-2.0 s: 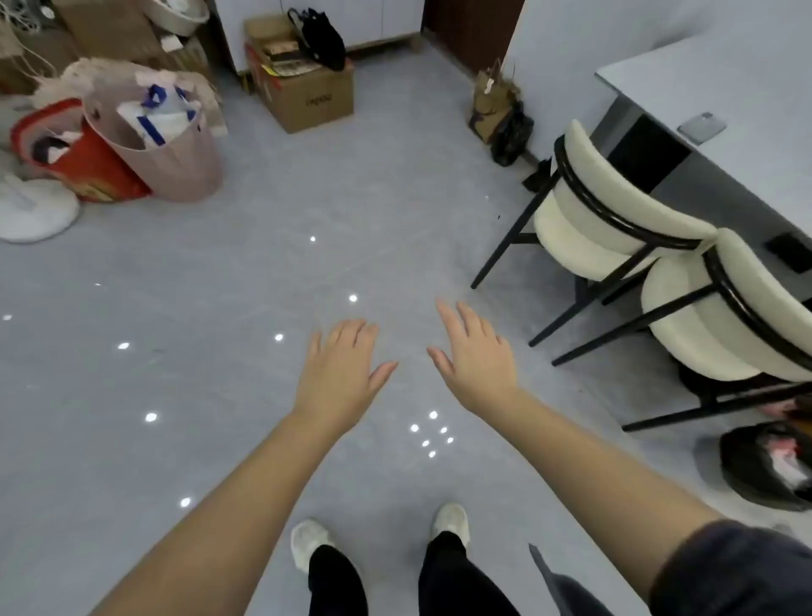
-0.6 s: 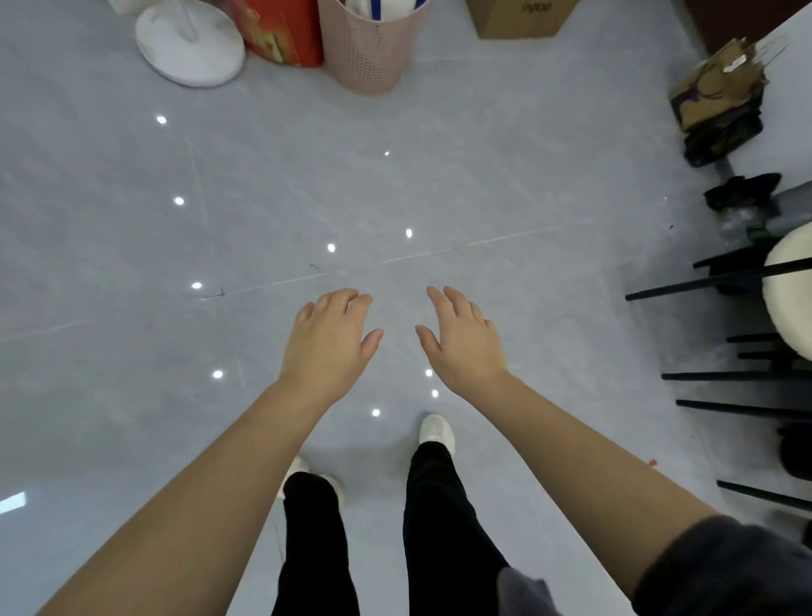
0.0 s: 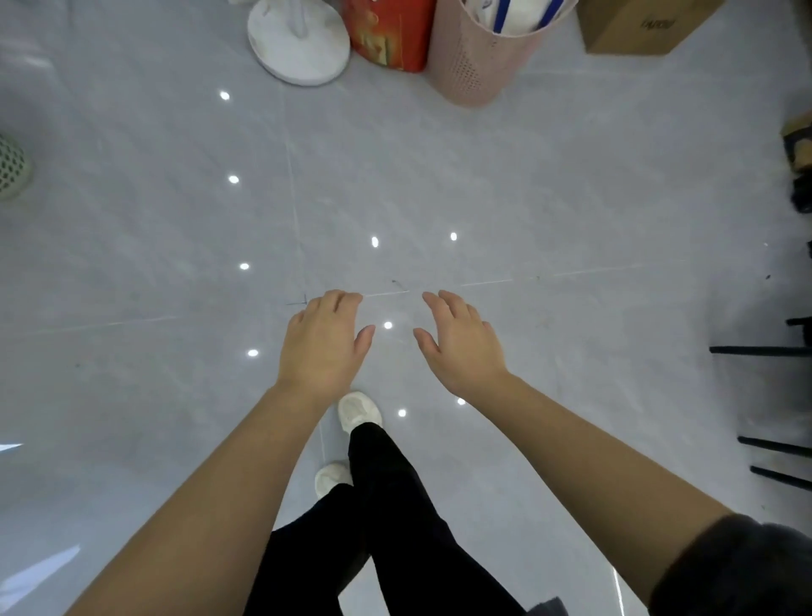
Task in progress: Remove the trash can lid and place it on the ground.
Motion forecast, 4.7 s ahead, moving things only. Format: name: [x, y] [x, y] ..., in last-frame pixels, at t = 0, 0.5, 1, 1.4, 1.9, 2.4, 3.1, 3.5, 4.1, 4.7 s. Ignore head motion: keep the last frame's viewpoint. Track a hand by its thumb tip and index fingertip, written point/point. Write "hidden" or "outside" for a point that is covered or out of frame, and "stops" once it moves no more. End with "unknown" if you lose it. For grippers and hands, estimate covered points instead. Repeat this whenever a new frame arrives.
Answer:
white ring lid of trash can: hidden hidden outside outside outside outside outside outside outside [48, 151]
green perforated trash can: [9, 166] [9, 166] [9, 166] [9, 166] [9, 166] [9, 166] outside outside outside outside
left hand: [367, 324]/[354, 296] [211, 272]/[206, 249] [77, 244]/[79, 225] outside outside outside outside outside outside outside
right hand: [420, 326]/[429, 291] [265, 266]/[282, 236] [146, 237]/[169, 212] [31, 166]/[52, 147] outside outside outside outside outside [139, 170]/[154, 171]

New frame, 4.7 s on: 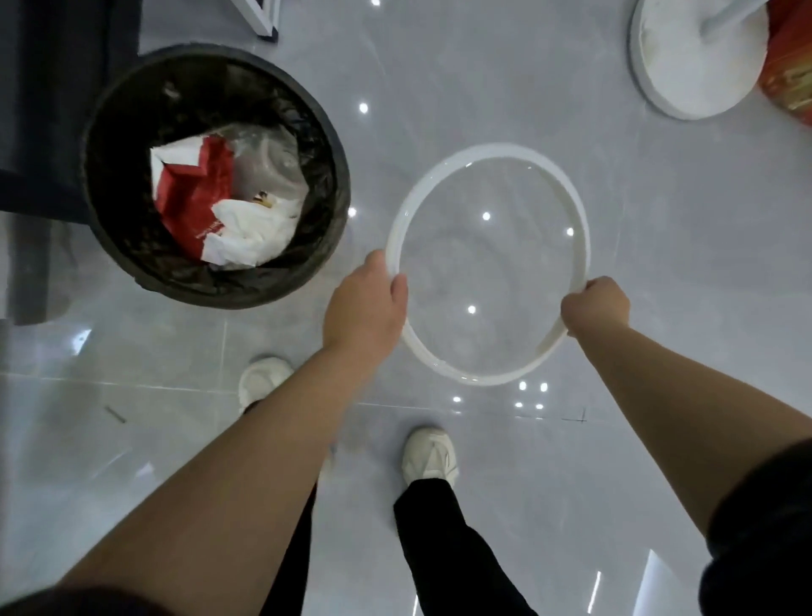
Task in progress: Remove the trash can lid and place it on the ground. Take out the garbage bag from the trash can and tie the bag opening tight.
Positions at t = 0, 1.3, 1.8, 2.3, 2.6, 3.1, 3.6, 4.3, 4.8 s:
white ring lid of trash can: [488, 264] [418, 262] stops
black garbage bag with trash: [218, 178] [218, 178] [218, 178] [224, 187] [222, 196] [227, 183] [216, 186] [231, 171] [229, 170]
left hand: [397, 268]/[387, 269] [306, 303]/[310, 301] [246, 296]/[260, 287] [202, 299]/[208, 304] [180, 307]/[180, 321] [128, 251]/[156, 275] [51, 247]/[68, 259] [38, 153]/[68, 187] outside/[12, 138]
right hand: [575, 303]/[578, 297] [366, 256]/[362, 245] [322, 279]/[311, 256] [320, 272]/[308, 271] [320, 270]/[320, 272] [338, 210]/[336, 232] [343, 199]/[338, 225] [359, 115]/[359, 136] [361, 116]/[350, 112]

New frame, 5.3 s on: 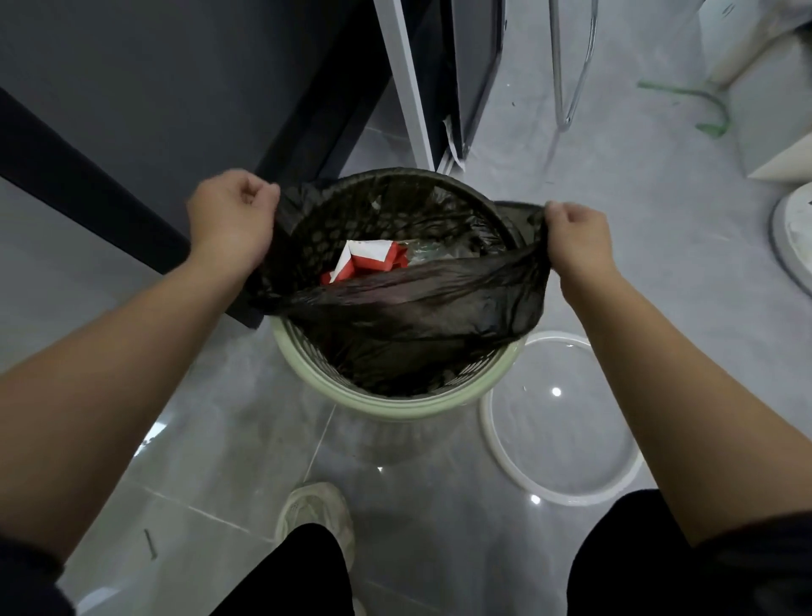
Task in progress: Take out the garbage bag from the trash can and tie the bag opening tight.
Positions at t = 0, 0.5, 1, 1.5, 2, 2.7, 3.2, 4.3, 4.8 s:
black garbage bag with trash: [400, 279] [396, 278] [404, 270] [401, 289] [400, 290] [390, 291] [393, 285] [589, 120] [746, 268]
left hand: [272, 180]/[277, 196] [294, 186]/[283, 199] [267, 221]/[258, 231] [273, 358]/[296, 298] [307, 283]/[335, 269] [256, 275]/[254, 271] [292, 292]/[290, 317] [240, 301]/[205, 280] [435, 270]/[429, 263]
right hand: [549, 205]/[539, 225] [505, 203]/[498, 218] [570, 190]/[554, 195] [516, 346]/[505, 297] [434, 303]/[427, 281] [354, 290]/[337, 291] [381, 235]/[351, 237] outside outside

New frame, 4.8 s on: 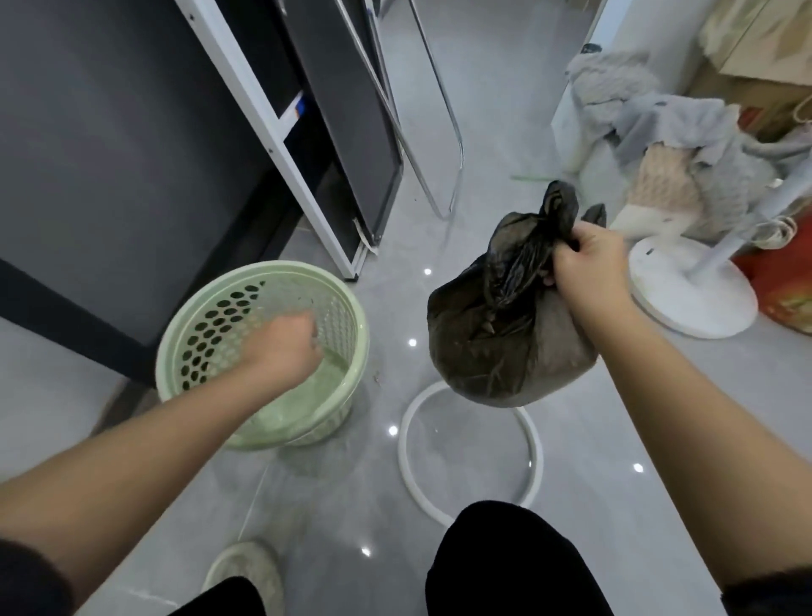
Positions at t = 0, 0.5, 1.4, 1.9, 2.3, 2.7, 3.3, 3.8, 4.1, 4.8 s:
white ring lid of trash can: [471, 455] [471, 453] [423, 431] [359, 357] [273, 351] [266, 351] [242, 343] [229, 342] stops
black garbage bag with trash: [510, 315] [513, 365] [546, 368] [513, 358] [422, 360] [411, 364] [409, 366] [419, 376] [435, 391] [421, 401]
left hand: [312, 338]/[309, 334] [410, 443]/[399, 436] [412, 352]/[423, 345] [289, 277]/[275, 276] [169, 316]/[156, 319] [176, 309]/[185, 337] [217, 299]/[190, 279] [336, 350]/[336, 306] [417, 393]/[412, 338] [406, 325]/[407, 318]
right hand: [560, 243]/[542, 249] [551, 334]/[544, 344] [604, 330]/[596, 338] [550, 321]/[542, 332] [463, 321]/[459, 335] [450, 330]/[444, 343] [440, 329]/[439, 343] [455, 344]/[451, 358] [449, 347]/[452, 360] [441, 357]/[442, 364]

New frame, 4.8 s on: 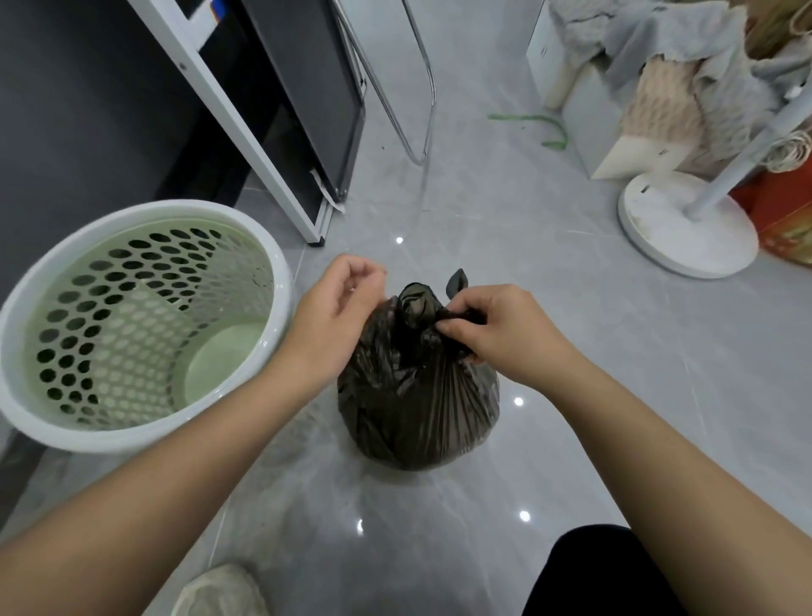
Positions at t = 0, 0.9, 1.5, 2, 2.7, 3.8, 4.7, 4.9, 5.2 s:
black garbage bag with trash: [419, 381] [412, 389] [402, 400] [374, 416] [362, 412] [382, 395] [397, 407] [404, 402] [414, 408]
left hand: [390, 281]/[389, 273] [433, 366]/[429, 325] [387, 377]/[401, 382] [353, 365]/[355, 364] [329, 350]/[343, 357] [319, 343]/[313, 346] [350, 327]/[376, 305] [408, 397]/[414, 335] [436, 363]/[429, 356]
right hand: [439, 321]/[442, 330] [424, 324]/[419, 323] [449, 338]/[444, 276] [428, 355]/[404, 366] [421, 436]/[400, 439] [461, 370]/[443, 337] [404, 339]/[404, 348] [402, 345]/[390, 347] [418, 348]/[411, 355]

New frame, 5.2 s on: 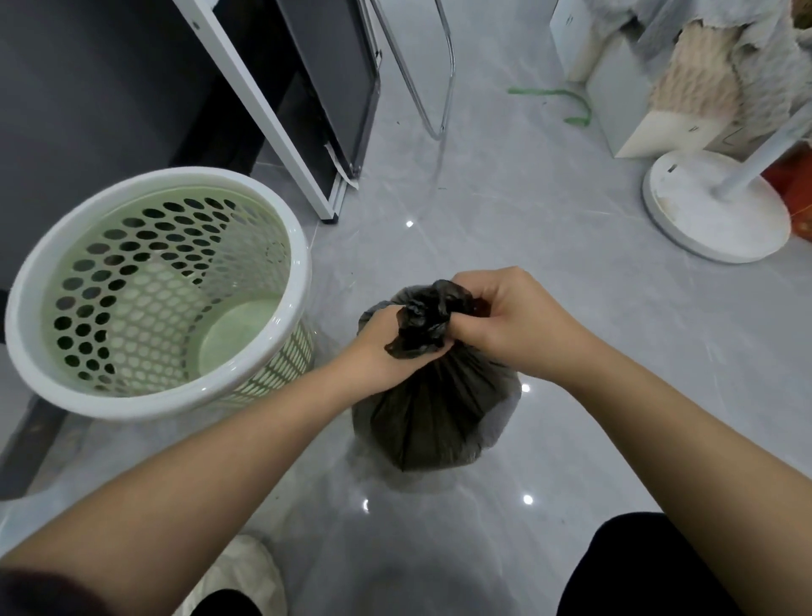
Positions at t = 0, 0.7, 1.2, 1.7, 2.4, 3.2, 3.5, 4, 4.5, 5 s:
black garbage bag with trash: [435, 384] [400, 373] [390, 404] [392, 431] [408, 408] [433, 352] [413, 354] [422, 361] [440, 367] [434, 354]
left hand: [457, 339]/[449, 332] [423, 311]/[431, 317] [402, 305]/[408, 300] [376, 322]/[419, 264] [382, 343]/[365, 349] [374, 320]/[366, 283] [384, 356]/[395, 297] [380, 313]/[368, 283] [421, 359]/[405, 302] [418, 330]/[397, 290]
right hand: [442, 321]/[436, 327] [397, 376]/[390, 336] [365, 346]/[350, 354] [367, 361]/[399, 389] [397, 354]/[417, 365] [422, 293]/[455, 326] [423, 299]/[453, 319] [429, 289]/[453, 313] [445, 283]/[479, 312] [434, 282]/[455, 312]

